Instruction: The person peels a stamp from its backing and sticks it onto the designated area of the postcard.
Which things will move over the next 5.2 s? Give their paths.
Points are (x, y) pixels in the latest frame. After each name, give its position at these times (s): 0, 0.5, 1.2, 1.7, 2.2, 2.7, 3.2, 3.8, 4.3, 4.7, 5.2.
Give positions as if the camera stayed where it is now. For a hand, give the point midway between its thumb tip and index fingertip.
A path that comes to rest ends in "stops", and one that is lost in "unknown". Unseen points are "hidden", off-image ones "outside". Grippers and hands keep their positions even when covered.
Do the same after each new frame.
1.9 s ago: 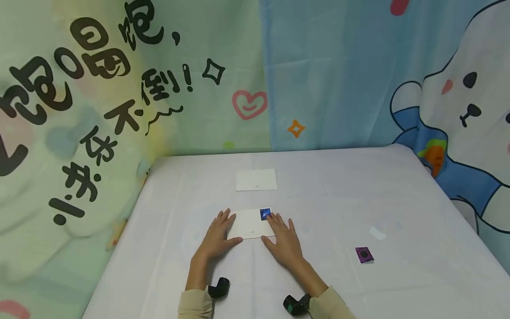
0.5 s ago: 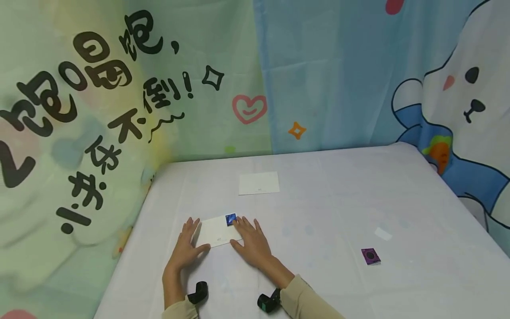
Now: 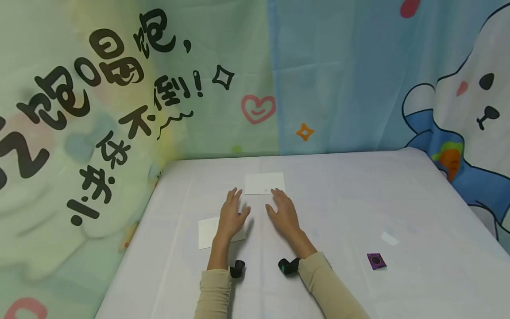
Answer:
white postcard: (265, 183) (265, 184) (267, 186) (272, 192) (278, 202) (286, 220) (293, 234) (295, 237) stops
left hand: (255, 197) (275, 196) (277, 199) (283, 207) (290, 222) (294, 245) (297, 259) (295, 260) (293, 258) (294, 257) (292, 251)
right hand: (278, 196) (286, 196) (289, 198) (294, 205) unknown

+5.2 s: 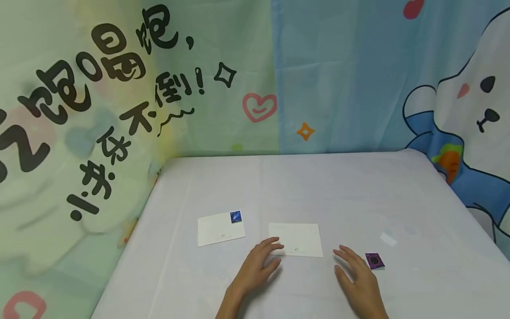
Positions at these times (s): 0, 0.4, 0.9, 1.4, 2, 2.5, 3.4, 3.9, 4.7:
purple stamp: (375, 261) (375, 261) (375, 261) (375, 263) (373, 265) (371, 267) (342, 264) (308, 254) (300, 250)
left hand: (291, 249) (289, 246) (283, 239) (283, 243) (284, 244) unknown
right hand: (342, 254) (385, 256) (379, 256) (378, 259) (378, 260) (379, 260) (351, 253) (320, 247) (311, 240)

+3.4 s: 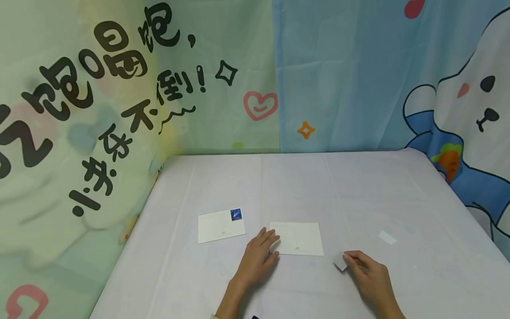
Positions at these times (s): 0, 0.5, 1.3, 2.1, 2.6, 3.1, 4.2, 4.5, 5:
purple stamp: (341, 261) (308, 252) (300, 247) (297, 244) stops
left hand: (288, 241) (301, 241) (305, 247) (301, 242) stops
right hand: (351, 251) (320, 245) (310, 238) (308, 235) (309, 235) (308, 236) (302, 237) stops

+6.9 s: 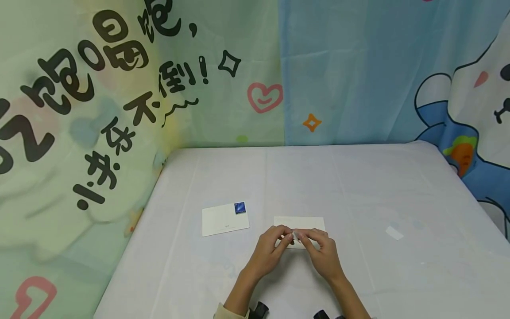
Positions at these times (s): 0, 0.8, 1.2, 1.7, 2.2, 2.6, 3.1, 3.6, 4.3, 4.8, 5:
white backing paper strip: (297, 235) (304, 228) (317, 226) (360, 227) (382, 236) (378, 241) stops
right hand: (305, 230) (317, 222) (332, 220) (374, 219) (395, 230) (393, 236) (394, 237) (394, 237) (381, 223) (329, 221) (318, 223)

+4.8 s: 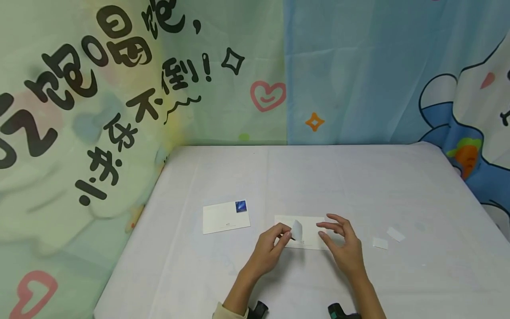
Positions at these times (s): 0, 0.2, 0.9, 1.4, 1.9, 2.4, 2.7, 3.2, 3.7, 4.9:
purple stamp: (296, 231) (297, 232) (297, 233) (299, 236) (295, 237) (298, 236) (300, 233) (313, 217) (318, 221) (318, 224)
left hand: (301, 231) (300, 231) (301, 233) (300, 231) (297, 224) (299, 226) (302, 222) (316, 209) (320, 212) (321, 216)
right hand: (331, 221) (319, 223) (312, 230) (309, 235) (308, 239) (312, 238) (313, 235) (326, 221) (332, 224) (333, 227)

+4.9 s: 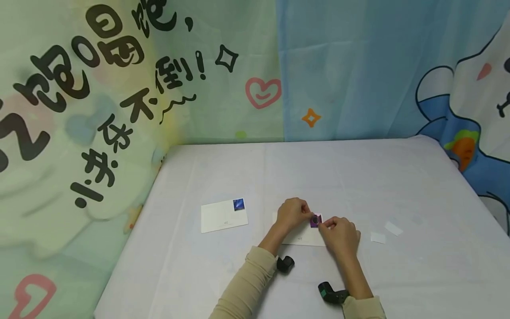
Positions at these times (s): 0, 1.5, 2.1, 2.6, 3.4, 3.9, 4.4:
left hand: (318, 213) (316, 210) (309, 200) (300, 208) unknown
right hand: (331, 223) (331, 224) (332, 221) (318, 221) (315, 225) (311, 214) (312, 214)

